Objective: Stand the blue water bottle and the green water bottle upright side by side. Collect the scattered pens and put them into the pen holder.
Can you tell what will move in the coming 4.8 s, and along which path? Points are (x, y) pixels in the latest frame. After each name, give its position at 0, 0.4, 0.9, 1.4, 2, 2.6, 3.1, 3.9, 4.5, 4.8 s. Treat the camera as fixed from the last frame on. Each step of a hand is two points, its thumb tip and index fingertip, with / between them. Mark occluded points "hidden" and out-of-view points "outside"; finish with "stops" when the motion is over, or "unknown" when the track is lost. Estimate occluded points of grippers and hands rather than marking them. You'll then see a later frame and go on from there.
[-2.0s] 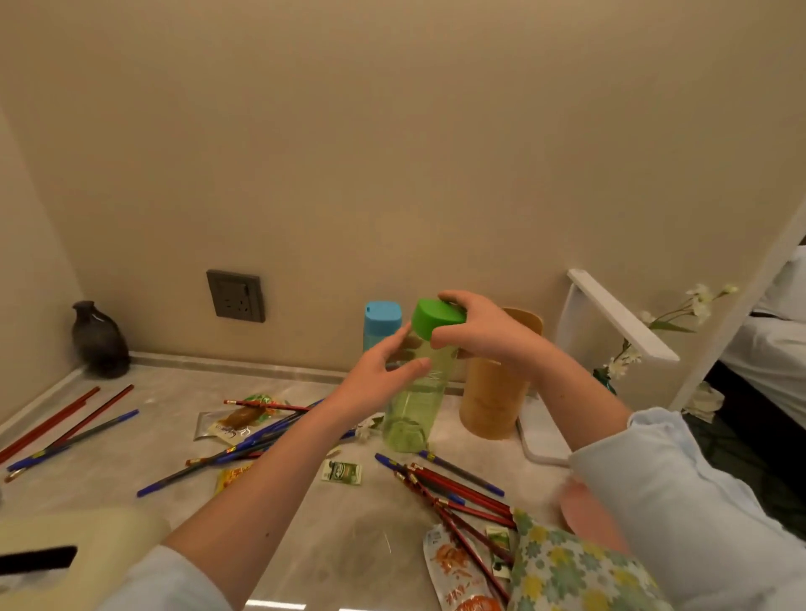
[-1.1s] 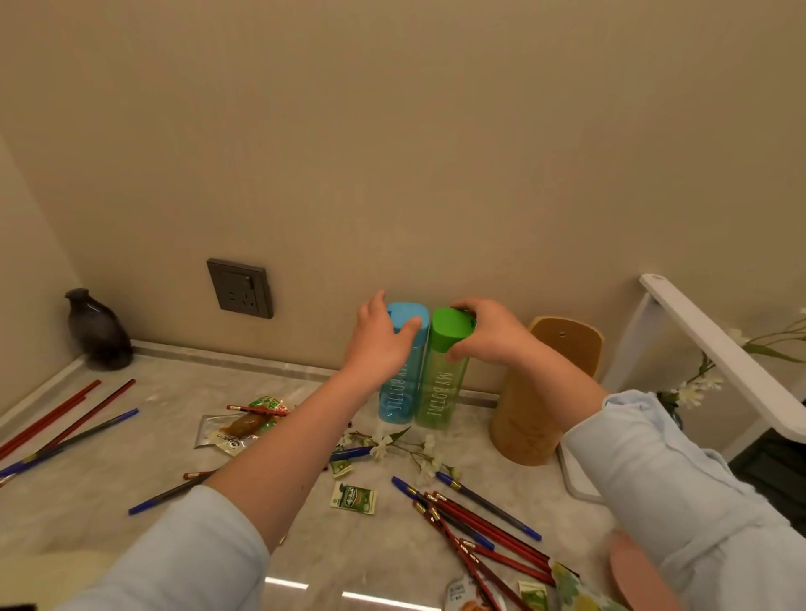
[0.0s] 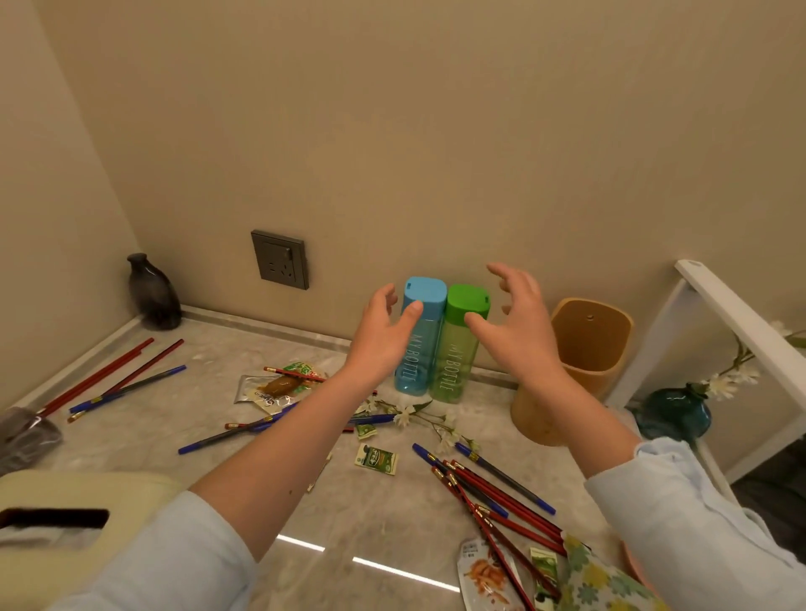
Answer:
bunch of red pencils and a blue pen: (472, 496) (472, 496) (455, 470) (445, 462) (450, 381) (590, 253) (587, 311) (593, 356) stops
bunch of two red pencils and a blue pen: (506, 490) (506, 490) (506, 490) (506, 490) (506, 490) (506, 490) (506, 490) (506, 490) (461, 478) (465, 489)
left hand: (416, 299)/(391, 282) (434, 429)/(429, 411) (442, 511)/(450, 479) (440, 518)/(450, 493) (463, 397)/(473, 404) (600, 266)/(607, 258) (594, 317)/(598, 311) (473, 425)/(478, 405) (436, 501)/(449, 478) (436, 502)/(450, 476)
right hand: (469, 311)/(488, 263) (464, 482)/(465, 453) (462, 502)/(479, 459) (462, 482)/(462, 477) (464, 421)/(450, 426) (574, 277)/(571, 290) (575, 328)/(567, 338) (483, 466)/(482, 443) (470, 492)/(472, 458) (467, 495)/(473, 475)

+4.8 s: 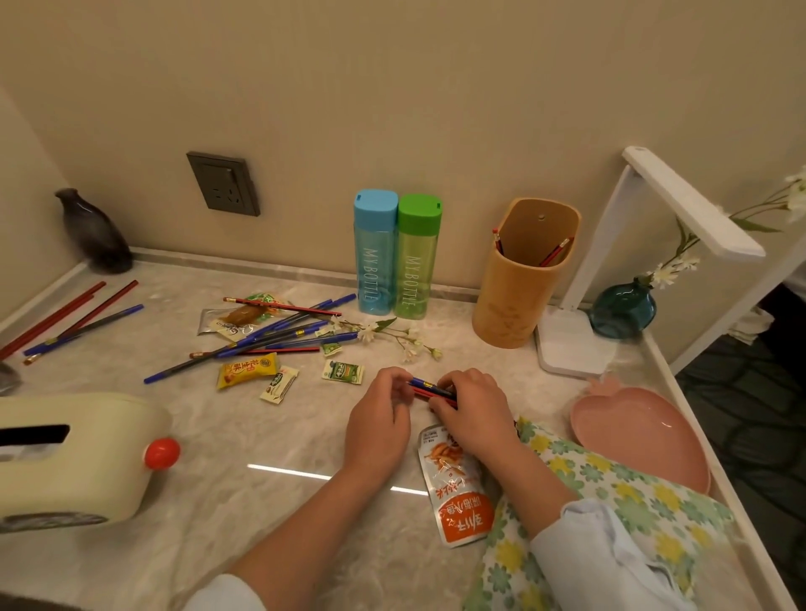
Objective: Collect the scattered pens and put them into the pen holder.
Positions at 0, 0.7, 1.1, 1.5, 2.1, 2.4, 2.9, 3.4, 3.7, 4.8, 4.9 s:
bunch of two red pencils and a blue pen: (431, 392) (426, 396) (424, 399) (440, 342) (518, 147) (535, 180) (508, 256) stops
red pencil: (456, 421) (456, 421) (456, 421) (456, 421) (456, 421) (456, 421) (456, 421) (454, 412) (450, 412) (299, 331) (298, 335)
left hand: (400, 401)/(411, 376) (395, 400)/(413, 384) (393, 402)/(412, 396) (425, 359)/(427, 347) (515, 151)/(529, 135) (529, 181)/(537, 167) (490, 274)/(481, 240) (448, 417)/(455, 386) (446, 420)/(456, 394) (259, 343)/(258, 318) (263, 347)/(257, 326)
right hand: (430, 394)/(436, 377) (426, 393)/(433, 386) (425, 397)/(428, 388) (443, 347)/(439, 353) (514, 166)/(506, 179) (533, 189)/(524, 194) (510, 289)/(528, 238) (457, 412)/(447, 399) (463, 410)/(453, 406) (313, 333)/(309, 328) (313, 334)/(309, 329)

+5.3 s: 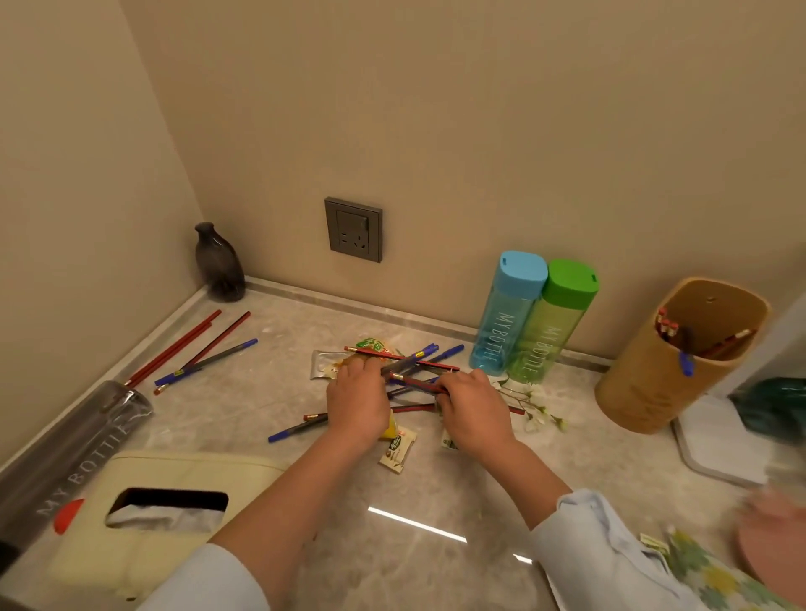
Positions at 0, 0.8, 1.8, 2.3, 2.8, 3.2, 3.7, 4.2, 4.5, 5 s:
red pencil: (421, 383) (685, 258) (691, 324) (696, 341) hidden hidden hidden hidden hidden hidden
bunch of blue pens: (405, 363) (662, 287) (684, 314) hidden hidden hidden hidden hidden hidden hidden
bunch of blue pens and a red pencil: (403, 359) (403, 359) (403, 359) (403, 359) (403, 359) (403, 359) (387, 363) (389, 370) (385, 311) (495, 288)
left hand: (380, 373)/(382, 362) (649, 307)/(660, 301) (696, 315)/(675, 307) (692, 323)/(689, 295) (478, 329)/(482, 312) (388, 351)/(391, 334) (387, 386)/(376, 365) (380, 388)/(361, 364) (386, 337)/(351, 313) (492, 288)/(493, 280)
right hand: (440, 385)/(434, 383) (665, 287)/(643, 278) (719, 324)/(714, 289) (718, 345)/(710, 302) (518, 346)/(501, 313) (420, 358)/(414, 325) (417, 368)/(398, 354) (405, 367)/(398, 360) (402, 326)/(395, 324) (492, 303)/(472, 300)

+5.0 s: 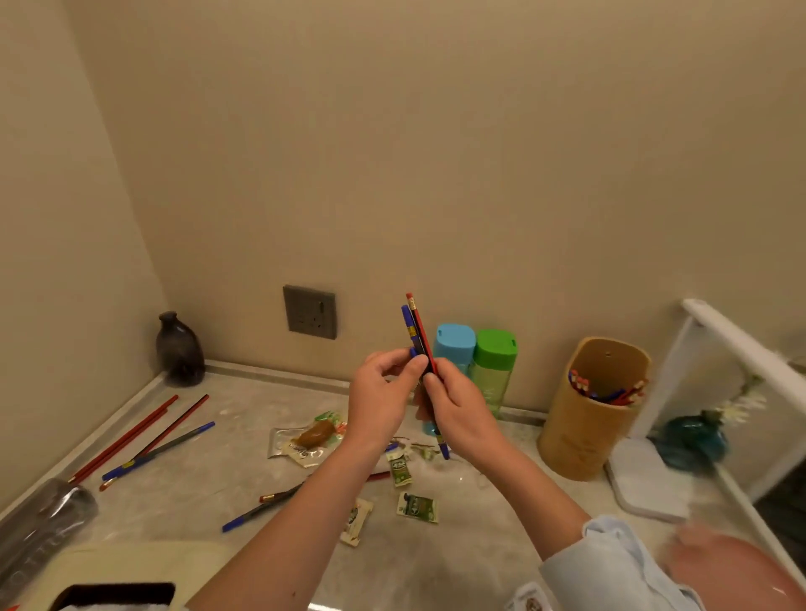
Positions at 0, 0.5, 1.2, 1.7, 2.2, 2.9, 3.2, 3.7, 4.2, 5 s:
bunch of blue pens and a red pencil: (424, 357) (616, 314) (588, 382) hidden hidden hidden hidden hidden hidden hidden
bunch of two blue pens and a red pencil: (275, 501) (275, 501) (275, 501) (275, 501) (275, 501) (323, 472) (320, 447) (381, 376) (533, 356) (600, 354)
left hand: (421, 357)/(422, 349) (613, 319)/(614, 305) (569, 364)/(584, 349) (420, 399)/(431, 385) (306, 467)/(314, 439) (290, 488)/(293, 477) (294, 449)/(299, 446) (359, 368)/(359, 363) (533, 338)/(535, 334) (606, 353)/(607, 344)
right hand: (424, 369)/(407, 368) (611, 322)/(592, 314) (603, 374)/(602, 333) (452, 423)/(433, 402) (331, 461)/(316, 449) (344, 474)/(341, 461) (347, 452)/(339, 443) (399, 401)/(390, 399) (536, 373)/(525, 368) (610, 355)/(600, 334)

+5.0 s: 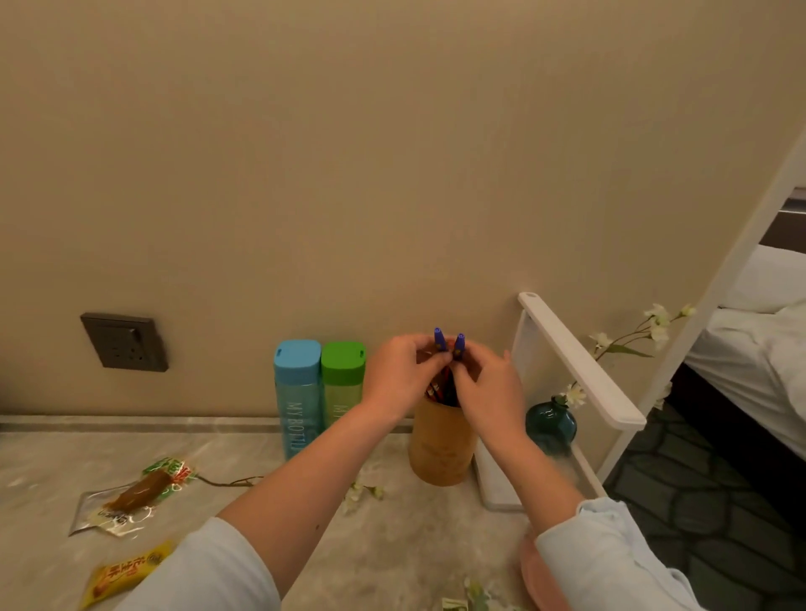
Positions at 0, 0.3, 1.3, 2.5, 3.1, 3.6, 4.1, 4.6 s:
bunch of two blue pens and a red pencil: (447, 357) (441, 384) hidden hidden hidden hidden hidden hidden
bunch of three red pencils and a blue pen: outside outside outside outside outside (21, 475) (110, 414) (331, 345)
left hand: (450, 356)/(453, 346) (436, 364)/(441, 341) outside outside outside outside (69, 389)/(76, 413) (331, 335)/(333, 352)
right hand: (456, 357)/(448, 336) (453, 371)/(457, 334) outside outside outside outside (50, 430)/(38, 455) (317, 362)/(319, 396)

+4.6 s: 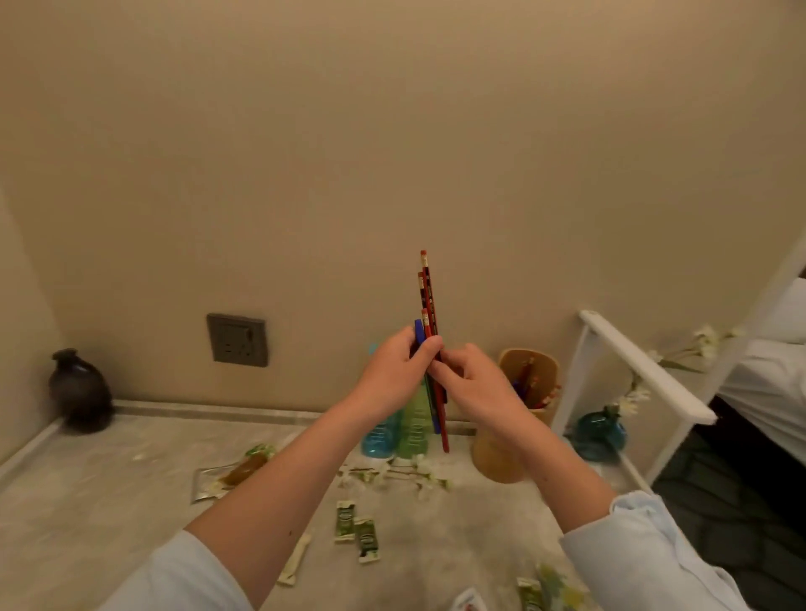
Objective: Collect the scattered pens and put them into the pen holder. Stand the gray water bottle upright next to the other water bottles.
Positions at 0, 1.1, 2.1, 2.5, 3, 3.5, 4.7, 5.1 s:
bunch of three red pencils and a blue pen: (432, 346) (522, 382) hidden hidden hidden hidden hidden hidden
white and orange snack packet: (469, 601) (469, 601) outside outside (612, 525) (648, 560) (624, 553) (624, 553)
left hand: (439, 337)/(441, 351) (514, 367)/(513, 343) (457, 610)/(442, 575) (450, 573)/(442, 564) (593, 495)/(580, 483) (637, 536)/(628, 517) (470, 483)/(481, 457) (317, 477)/(328, 445)
right hand: (427, 359)/(430, 387) (537, 376)/(536, 352) (471, 604)/(455, 580) (466, 545)/(459, 532) (609, 504)/(612, 478) (660, 569)/(641, 528) (503, 481)/(491, 451) (354, 471)/(344, 440)

